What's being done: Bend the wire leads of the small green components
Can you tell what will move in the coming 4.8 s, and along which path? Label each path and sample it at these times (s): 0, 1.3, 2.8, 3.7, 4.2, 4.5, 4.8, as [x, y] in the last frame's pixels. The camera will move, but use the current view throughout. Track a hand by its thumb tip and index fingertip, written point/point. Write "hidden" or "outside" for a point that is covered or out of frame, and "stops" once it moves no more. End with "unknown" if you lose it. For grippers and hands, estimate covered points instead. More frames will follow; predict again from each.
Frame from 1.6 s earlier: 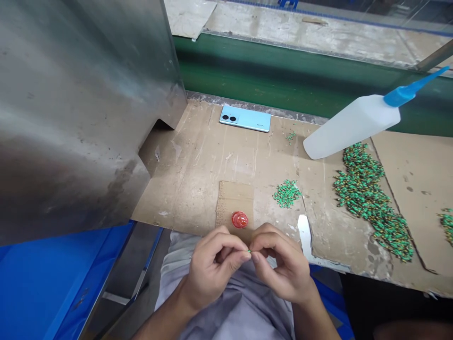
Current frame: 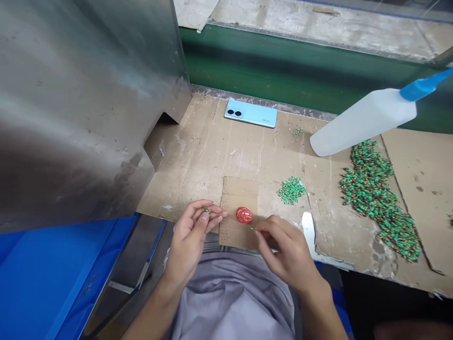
tiny green component: [252, 229] [233, 232] [243, 244] hidden hidden hidden hidden
green and gold component: [207, 211] [208, 213] [237, 253] [241, 263] [239, 267] stops
left hand: [212, 210]/[212, 206] [214, 214]/[215, 208] [239, 252]/[235, 246] [248, 265]/[244, 258] [241, 266]/[238, 260] [238, 261]/[234, 259] [237, 263]/[235, 266]
right hand: [257, 231]/[254, 235] [238, 236]/[234, 242] [244, 247]/[245, 253] [239, 257]/[242, 263] [241, 264]/[239, 269] [237, 274]/[238, 260] [237, 272]/[237, 264]

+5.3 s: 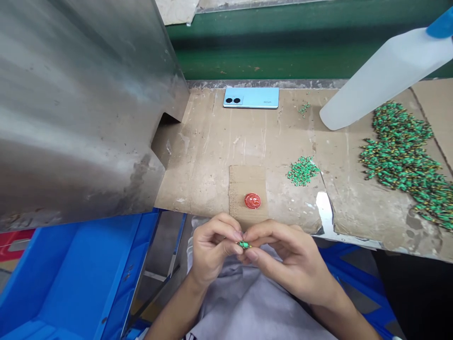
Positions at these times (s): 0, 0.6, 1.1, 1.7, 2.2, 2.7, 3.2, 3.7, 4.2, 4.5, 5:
green and gold component: hidden hidden hidden hidden [223, 247] [225, 243] [221, 244] [223, 240] [225, 237] hidden hidden
left hand: [244, 250]/[239, 244] [246, 246]/[241, 244] [245, 239]/[242, 242] [250, 247]/[256, 240] [242, 246]/[245, 248] [244, 242]/[243, 245] [260, 257]/[232, 247] [260, 256]/[226, 252] [261, 251]/[232, 239] [260, 250]/[230, 241] [252, 242]/[234, 244]
right hand: [245, 256]/[241, 245] [244, 253]/[241, 244] [248, 250]/[243, 246] [262, 251]/[255, 257] [258, 249]/[255, 256] [253, 244]/[250, 253] [257, 253]/[257, 255] [257, 252]/[257, 257] [258, 247]/[259, 252] [257, 247]/[258, 254] [258, 247]/[261, 251]

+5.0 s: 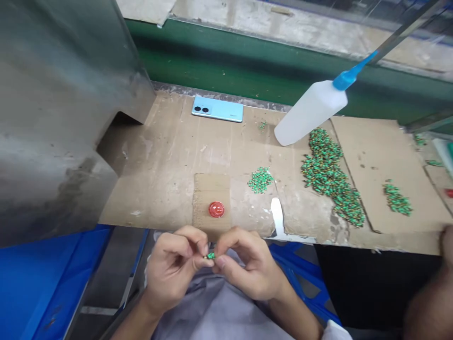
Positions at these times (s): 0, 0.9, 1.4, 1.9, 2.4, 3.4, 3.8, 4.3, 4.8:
green and gold component: hidden hidden [160, 223] [168, 228] hidden hidden hidden [189, 239] [187, 229]
tiny green component: hidden hidden hidden hidden [271, 187] [219, 237] [218, 239] [222, 227] [225, 211]
left hand: [211, 256]/[191, 261] [211, 263]/[191, 264] [170, 225]/[152, 216] [176, 227]/[172, 221] [187, 227]/[187, 230] [215, 237]/[219, 242] [214, 239]/[216, 245] [205, 234]/[211, 236] [195, 229]/[195, 226]
right hand: [216, 261]/[219, 264] [215, 268]/[213, 276] [336, 177]/[347, 174] [271, 182]/[270, 186] [276, 188]/[274, 190] [225, 239]/[217, 240] [222, 240]/[218, 244] [225, 226]/[224, 231] [230, 210]/[229, 215]

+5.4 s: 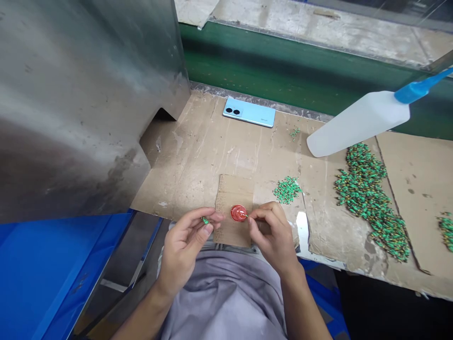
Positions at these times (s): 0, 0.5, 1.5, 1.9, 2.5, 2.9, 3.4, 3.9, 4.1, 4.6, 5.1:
green and gold component: [206, 221] [206, 218] [208, 219] [219, 235] [227, 249] [230, 258] [231, 260] [233, 263] [232, 262] [232, 264] [232, 267]
tiny green component: [246, 216] [248, 227] [229, 234] [243, 237] [243, 247] hidden hidden hidden hidden hidden hidden
left hand: [210, 224]/[212, 211] [208, 219]/[211, 211] [210, 223]/[212, 213] [221, 235]/[224, 229] [229, 249]/[229, 243] [236, 263]/[234, 258] [237, 265]/[234, 260] [239, 266]/[237, 260] [236, 266]/[234, 259] [240, 273]/[233, 264] [240, 275]/[234, 270]
right hand: [251, 216]/[249, 220] [251, 228]/[249, 234] [233, 237]/[230, 243] [243, 240]/[240, 245] [242, 246]/[242, 251] [234, 255]/[234, 261] [233, 256]/[234, 262] [238, 259]/[235, 267] [240, 263]/[232, 265] [240, 265]/[230, 270] [237, 275]/[233, 277]

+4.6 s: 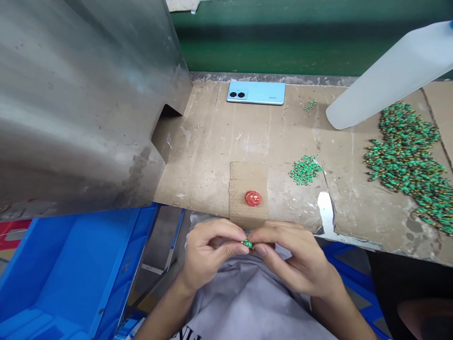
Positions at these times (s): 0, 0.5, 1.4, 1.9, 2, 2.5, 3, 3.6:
left hand: [256, 251]/[249, 244] [257, 253]/[250, 249] [252, 254]/[246, 251] [249, 248]/[253, 241] [244, 246]/[252, 242] [248, 248]/[247, 250] [251, 253]/[251, 241] [256, 253]/[247, 236]
right hand: [256, 245]/[246, 249] [254, 254]/[250, 255] [249, 251]/[244, 250] [256, 253]/[248, 254] [256, 254]/[247, 255] [256, 250]/[245, 258] stops

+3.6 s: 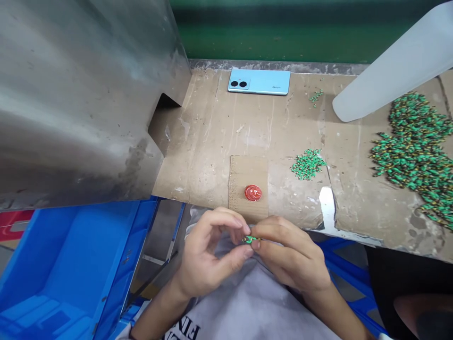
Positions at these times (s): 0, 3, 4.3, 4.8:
right hand: [257, 245]/[246, 251] [325, 164]/[318, 164] [331, 171]/[332, 168] [336, 170]/[339, 169]

